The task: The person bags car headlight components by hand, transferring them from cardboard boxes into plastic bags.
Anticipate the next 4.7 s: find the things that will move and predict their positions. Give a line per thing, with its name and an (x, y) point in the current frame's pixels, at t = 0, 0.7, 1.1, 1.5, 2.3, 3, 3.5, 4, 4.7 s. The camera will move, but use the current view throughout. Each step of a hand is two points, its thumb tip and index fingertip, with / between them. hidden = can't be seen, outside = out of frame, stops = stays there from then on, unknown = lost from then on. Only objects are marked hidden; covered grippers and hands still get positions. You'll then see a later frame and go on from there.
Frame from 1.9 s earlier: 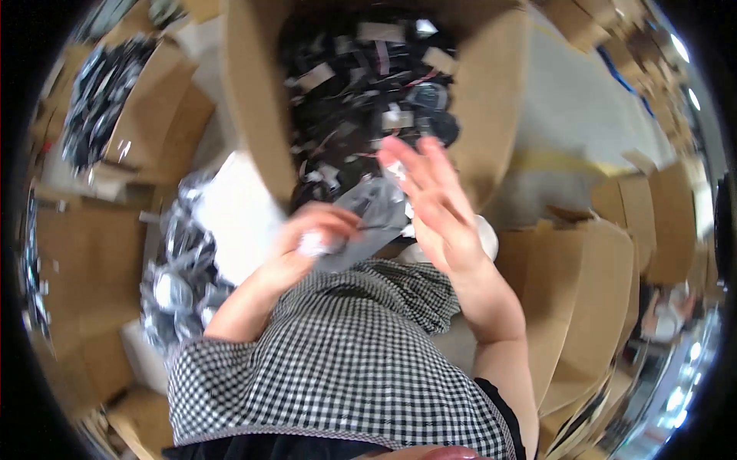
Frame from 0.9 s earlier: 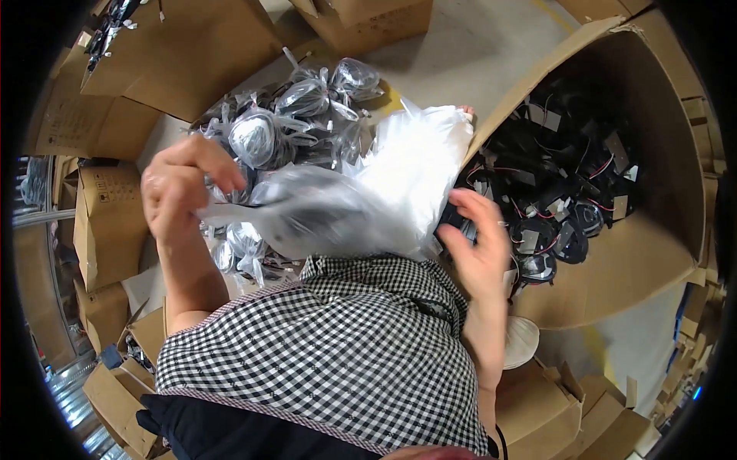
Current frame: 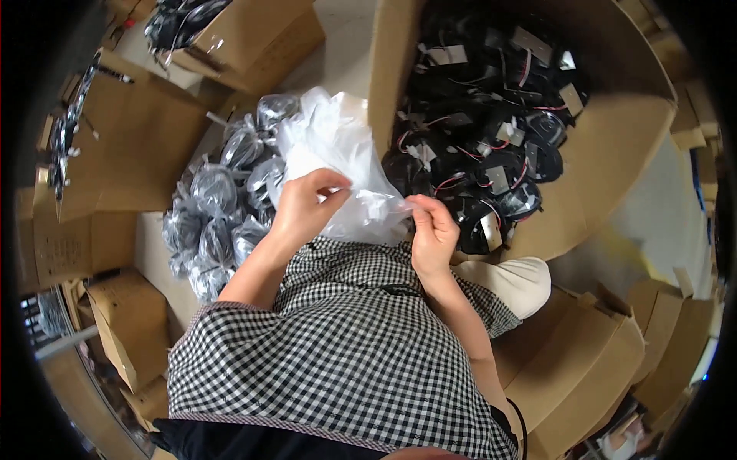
clear plastic bag: (368, 200) (372, 198) (374, 198) (484, 198) (467, 201) (449, 161) (417, 213) (355, 199) (456, 167)
black headlight housing: hidden hidden hidden hidden hidden (439, 95) (458, 111) hidden hidden
headlight with clear lens: hidden hidden hidden hidden (558, 159) (536, 157) (567, 194) (509, 228) (461, 275)
left hand: (347, 194)/(345, 183) (357, 186)/(363, 184) (378, 188)/(380, 175) (395, 172)/(393, 159) (431, 194)/(439, 181) (447, 133)/(442, 108) (372, 138)/(382, 134) (439, 165)/(447, 169) (445, 120)/(435, 116)
right hand: (416, 207)/(413, 200) (373, 234)/(379, 212) (417, 202)/(417, 191) (553, 248)/(564, 237) (513, 220)/(514, 199) (527, 181)/(549, 158) (548, 210)/(585, 200) (506, 228)/(567, 210) (517, 275)/(499, 174)

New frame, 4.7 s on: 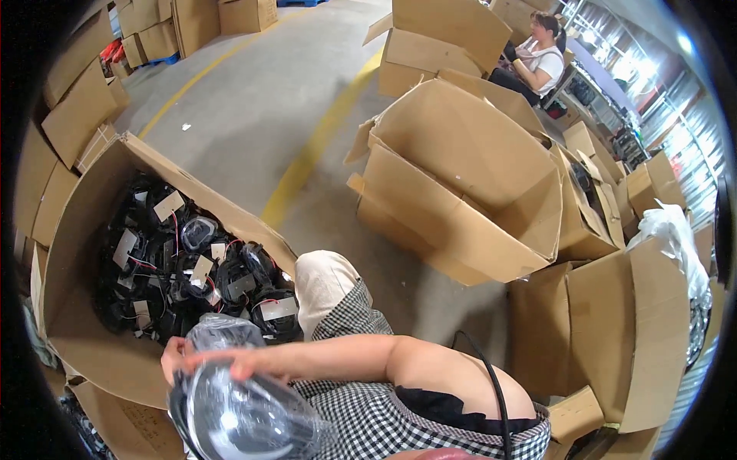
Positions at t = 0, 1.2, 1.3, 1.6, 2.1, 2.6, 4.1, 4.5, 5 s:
clear plastic bag: (225, 335) (211, 339) (211, 339) (214, 338) (237, 313) (255, 336) outside outside outside
black headlight housing: hidden hidden hidden hidden (254, 370) (231, 363) outside hidden hidden
headlight with clear lens: (240, 414) (256, 362) (255, 361) (250, 361) (261, 316) (258, 328) outside outside outside
clear plastic bag: hidden hidden hidden hidden hidden hidden hidden (243, 416) (215, 411)
left hand: (185, 343)/(185, 347) (202, 383)/(198, 384) (199, 382)/(196, 385) (201, 382)/(197, 386) (234, 380)/(226, 379) (218, 403)/(210, 393) unknown
right hand: (235, 377)/(185, 362) (247, 334)/(250, 291) (246, 336)/(250, 291) (239, 321)/(260, 295) (256, 291)/(254, 294) (255, 292)/(252, 289) (231, 419)/(211, 414) (225, 397)/(216, 402) (221, 388)/(211, 389)

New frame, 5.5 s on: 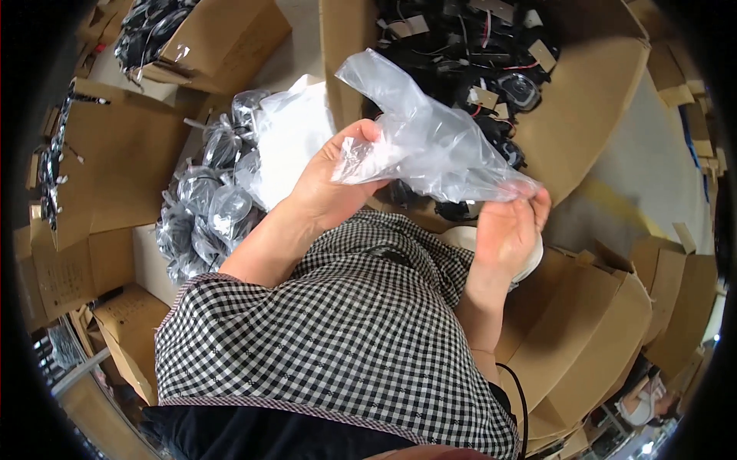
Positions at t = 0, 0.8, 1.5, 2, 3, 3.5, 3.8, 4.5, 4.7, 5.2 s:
clear plastic bag: (428, 138) (393, 179) (396, 170) (401, 181) (342, 229) (369, 117) (403, 119) (398, 155) (388, 167) (471, 190)
black headlight housing: hidden hidden hidden (386, 107) (415, 147) (410, 157) (408, 162) (403, 172) (394, 183) (490, 203)
headlight with clear lens: hidden (491, 187) (491, 187) (475, 195) (462, 220) (527, 264) (408, 222) (430, 188) (420, 201) (502, 206)
left hand: (378, 143)/(384, 127) (358, 136)/(361, 136) (362, 118)/(378, 102) (381, 137)/(389, 117) (345, 183)/(365, 171) (335, 76)/(342, 50) (405, 118)/(420, 106) (333, 153)/(341, 139) (309, 142)/(317, 131) (411, 174)/(442, 178)
right hand: (519, 205)/(544, 196) (433, 213)/(445, 182) (469, 200)/(458, 189) (451, 188)/(462, 175) (475, 230)/(499, 171) (521, 278)/(545, 225) (449, 215)/(425, 156) (425, 206)/(458, 186) (435, 235)/(440, 232) (426, 253)/(461, 167)

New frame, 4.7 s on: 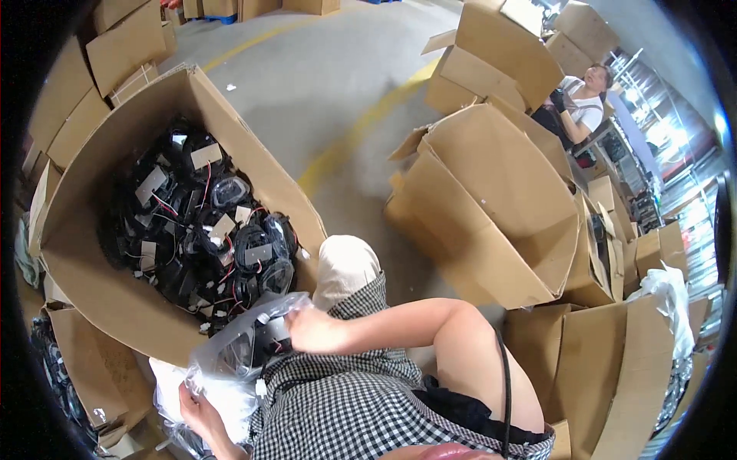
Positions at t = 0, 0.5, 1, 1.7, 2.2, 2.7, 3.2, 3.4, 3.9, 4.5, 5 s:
clear plastic bag: (240, 343) (259, 303) (249, 353) (221, 383) (191, 451) (191, 451) (191, 451) (191, 451) hidden hidden hidden
black headlight housing: (246, 348) (258, 304) (243, 342) (226, 393) outside hidden hidden hidden hidden hidden hidden
headlight with clear lens: (267, 336) (268, 291) (245, 352) (212, 385) (191, 451) (191, 451) (191, 451) (191, 451) hidden hidden hidden
clear plastic bag: hidden hidden hidden hidden hidden (216, 384) (213, 375) (200, 351) (245, 328) (227, 359) (271, 348)
left hand: (194, 390)/(190, 380) (215, 356)/(233, 329) (240, 377)/(253, 359) (202, 414)/(207, 431) unknown
right hand: (299, 336)/(300, 330) (259, 380)/(209, 331) (284, 389)/(258, 384) (244, 316)/(225, 301) (232, 386)/(221, 384) (225, 344)/(220, 343) (226, 333)/(218, 324) (235, 315)/(223, 305) (261, 334)/(250, 318) (305, 335)/(284, 304) (283, 327)/(279, 333)

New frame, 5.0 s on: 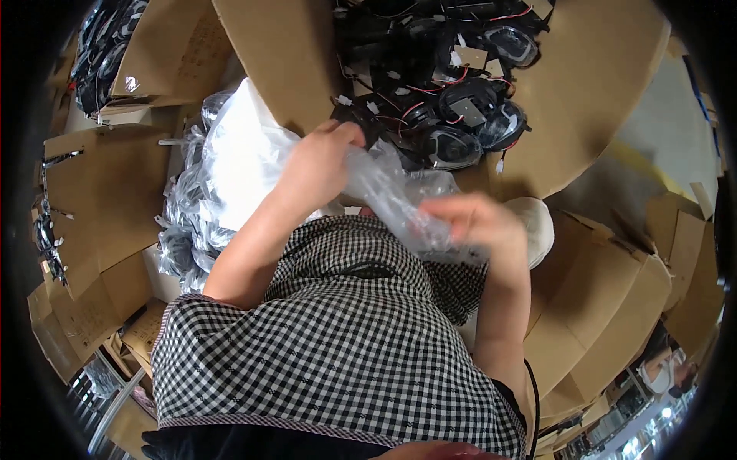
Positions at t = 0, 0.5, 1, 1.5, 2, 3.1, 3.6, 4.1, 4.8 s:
clear plastic bag: (403, 207) (420, 195) (419, 191) (374, 222) (375, 227) (349, 213) (391, 160) (347, 100) (413, 142)
black headlight housing: (351, 121) (370, 126) (380, 121) (405, 135) (425, 163) (421, 177) (365, 213) (316, 245) (402, 142)
headlight with clear lens: (451, 147) (461, 149) (472, 131) (466, 171) (468, 202) (459, 237) (475, 202) (384, 204) (439, 144)
left hand: (340, 157)/(356, 144) (406, 152)/(380, 131) (399, 134)/(373, 120) (384, 131)/(401, 123) (410, 154)/(418, 156) (398, 174)/(401, 142) (372, 70)/(384, 53) (356, 57)/(344, 49) (332, 132)/(336, 131)
right hand: (443, 212)/(426, 206) (452, 149)/(479, 171) (471, 138)/(502, 126) (497, 225)/(482, 152) (491, 249)/(508, 175) (503, 275)/(496, 192) (497, 232)/(486, 201) (436, 214)/(387, 179) (472, 160)/(499, 153)

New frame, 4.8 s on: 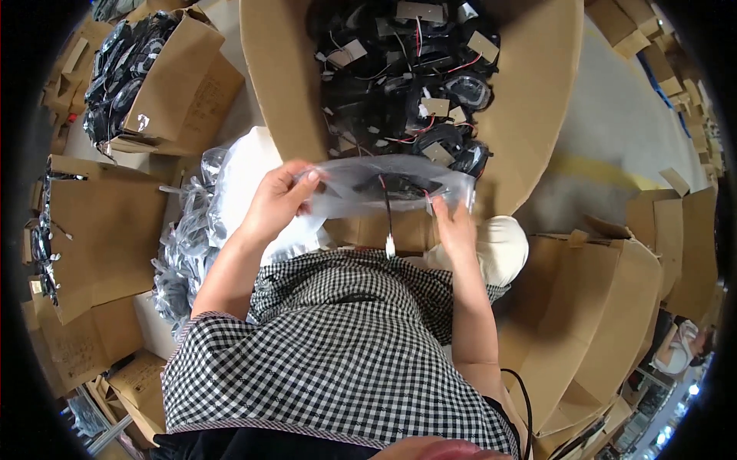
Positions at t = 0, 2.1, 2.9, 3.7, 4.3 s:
clear plastic bag: (389, 186) (186, 301) (185, 238) stops
black headlight housing: (380, 187) (180, 308) hidden hidden hidden
headlight with clear lens: (412, 186) (187, 298) (185, 238) stops
clear plastic bag: hidden (278, 218) (379, 182) (379, 161) (382, 104)
left hand: (320, 180)/(323, 179) (157, 291)/(155, 288) (364, 196)/(375, 201) (350, 102)/(347, 93) (365, 45)/(366, 58)
right hand: (444, 197)/(467, 188) (313, 215)/(299, 203) (388, 229)/(395, 204) (446, 122)/(453, 95) (420, 47)/(417, 26)

